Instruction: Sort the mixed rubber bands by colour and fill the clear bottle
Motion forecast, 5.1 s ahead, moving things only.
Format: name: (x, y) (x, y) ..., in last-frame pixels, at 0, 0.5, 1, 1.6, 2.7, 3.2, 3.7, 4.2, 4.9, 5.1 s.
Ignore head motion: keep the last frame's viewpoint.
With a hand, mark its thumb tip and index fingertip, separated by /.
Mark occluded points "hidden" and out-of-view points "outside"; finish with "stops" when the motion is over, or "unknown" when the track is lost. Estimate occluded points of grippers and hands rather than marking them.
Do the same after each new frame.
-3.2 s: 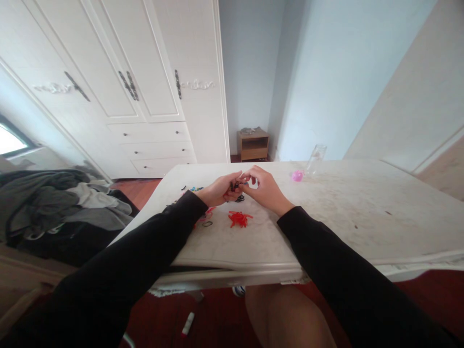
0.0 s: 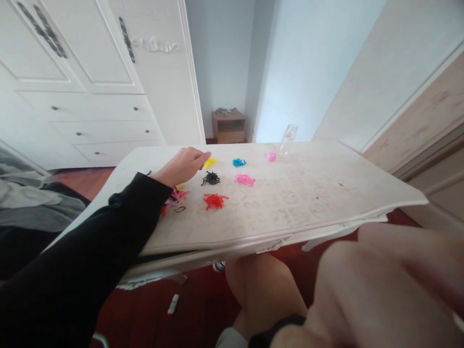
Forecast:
left hand: (210, 154)/(200, 170) (209, 155)/(201, 170) (210, 153)/(203, 170) (203, 138)/(209, 156) (209, 141)/(214, 160) (213, 145)/(213, 166) (215, 148)/(212, 170) (202, 140)/(203, 157) (211, 143)/(204, 164) (205, 141)/(206, 158)

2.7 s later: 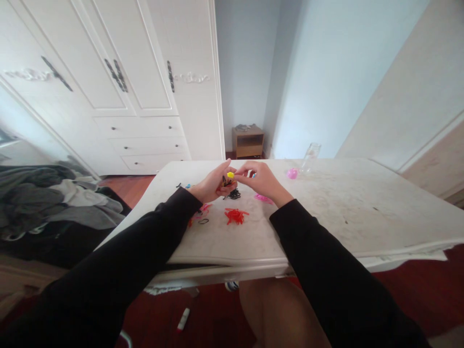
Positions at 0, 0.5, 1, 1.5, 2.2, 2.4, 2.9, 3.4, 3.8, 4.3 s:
left hand: (234, 159)/(237, 177) (237, 163)/(236, 182) (238, 165)/(235, 186) (228, 158)/(227, 173) (235, 160)/(228, 180) (230, 158)/(230, 174) (226, 158)/(232, 171) (233, 163)/(238, 179) (233, 161)/(232, 179) (235, 161)/(233, 182)
right hand: (236, 176)/(237, 177) (228, 180)/(234, 184) (235, 184)/(234, 184) (237, 182)/(238, 184) (229, 178)/(233, 181) (236, 175)/(240, 179) (234, 177)/(237, 179) (232, 183)/(233, 187) (230, 180)/(232, 182) (230, 182)/(227, 181)

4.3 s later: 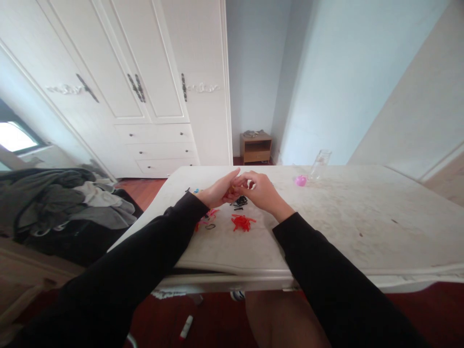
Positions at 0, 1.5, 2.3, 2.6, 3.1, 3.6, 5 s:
left hand: (243, 167)/(241, 188) (248, 176)/(236, 186) (246, 179)/(236, 185) (247, 178)/(242, 182) (233, 180)/(232, 183) (232, 169)/(237, 175) (241, 176)/(248, 182)
right hand: (238, 188)/(235, 187) (240, 180)/(242, 183) (240, 178)/(241, 181) (242, 176)/(245, 177) (244, 186)/(245, 186) (242, 200)/(244, 197) (241, 189)/(245, 191)

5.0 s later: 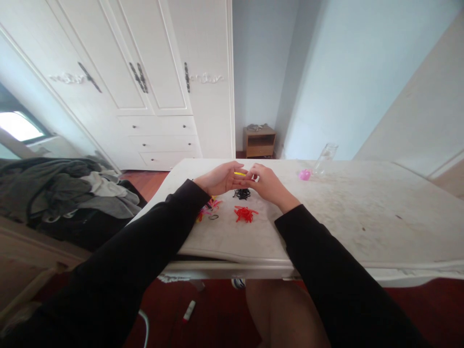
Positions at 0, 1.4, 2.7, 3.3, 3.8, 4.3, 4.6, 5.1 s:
bunch of mixed-colour rubber bands: hidden hidden hidden (194, 183) (207, 178) (238, 178) stops
left hand: (244, 168)/(251, 174) (231, 164)/(232, 160) (204, 190)/(204, 185) (203, 184)/(200, 184) (212, 183)/(202, 179) (246, 178)/(239, 173) (243, 175)/(241, 171) (241, 172)/(242, 174)
right hand: (244, 182)/(247, 183) (243, 191)/(240, 186) (243, 180)/(242, 177) (245, 181)/(243, 178) (245, 182)/(243, 179) (242, 172)/(242, 173) stops

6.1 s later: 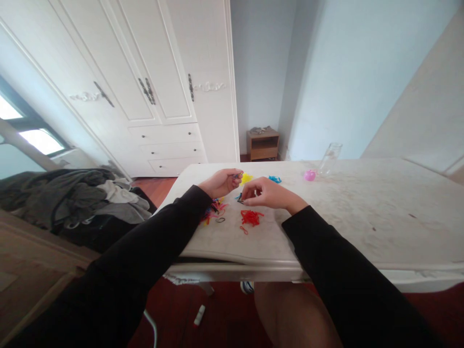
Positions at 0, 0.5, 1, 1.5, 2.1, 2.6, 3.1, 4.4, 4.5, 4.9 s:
bunch of mixed-colour rubber bands: (236, 178) (231, 172) (231, 175) (239, 179) (241, 181) (241, 182) (241, 184) (241, 187) (241, 187) (233, 180)
pink rubber band: hidden hidden hidden hidden hidden hidden hidden hidden (250, 179) (256, 169)
left hand: (241, 173)/(240, 173) (237, 169)/(234, 169) (237, 170)/(236, 169) (243, 176)/(247, 177) (247, 182)/(251, 181) (247, 179)/(251, 179) (243, 170)/(255, 179) (253, 185)/(255, 185) (252, 183)/(255, 184) (241, 174)/(244, 175)
right hand: (245, 202)/(244, 202) (238, 196)/(235, 200) (263, 171)/(261, 172) (262, 170)/(262, 173) (253, 181)/(254, 183) (280, 176)/(277, 177) (245, 181)/(249, 182) (248, 182)/(252, 181) (249, 180)/(253, 180) (259, 171)/(260, 170)

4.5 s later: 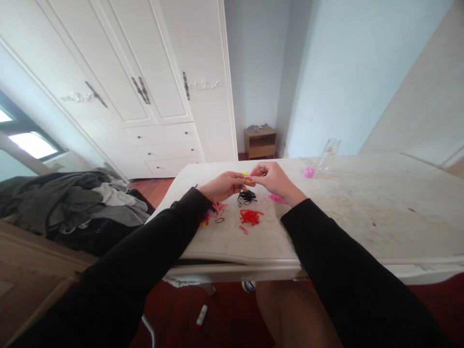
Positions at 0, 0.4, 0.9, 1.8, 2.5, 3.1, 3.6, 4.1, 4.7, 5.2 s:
bunch of mixed-colour rubber bands: (240, 187) (232, 179) (235, 179) (241, 179) (249, 183) (249, 184) (251, 186) hidden hidden hidden
pink rubber band: (249, 178) (255, 168) (258, 169) hidden hidden hidden hidden hidden hidden hidden
blue rubber band: hidden hidden hidden hidden (252, 184) (270, 168) (274, 174) hidden hidden hidden
blue rubber band: hidden hidden hidden hidden hidden hidden hidden (252, 187) (280, 168) (278, 175)
left hand: (250, 182)/(253, 183) (240, 173)/(242, 174) (235, 167)/(237, 171) (244, 176)/(253, 170) (254, 189)/(264, 175) (252, 192)/(262, 177) (251, 191)/(260, 175) (256, 193)/(263, 173) (252, 182)/(253, 172) (253, 181)/(246, 175)
right hand: (248, 179)/(252, 178) (257, 169)/(259, 168) (263, 171)/(264, 171) (278, 178)/(282, 183) (255, 188)/(258, 190) (273, 175)/(274, 175) (277, 176)/(277, 176) (251, 190)/(253, 191) (283, 172)/(284, 172) (282, 173)/(284, 174)

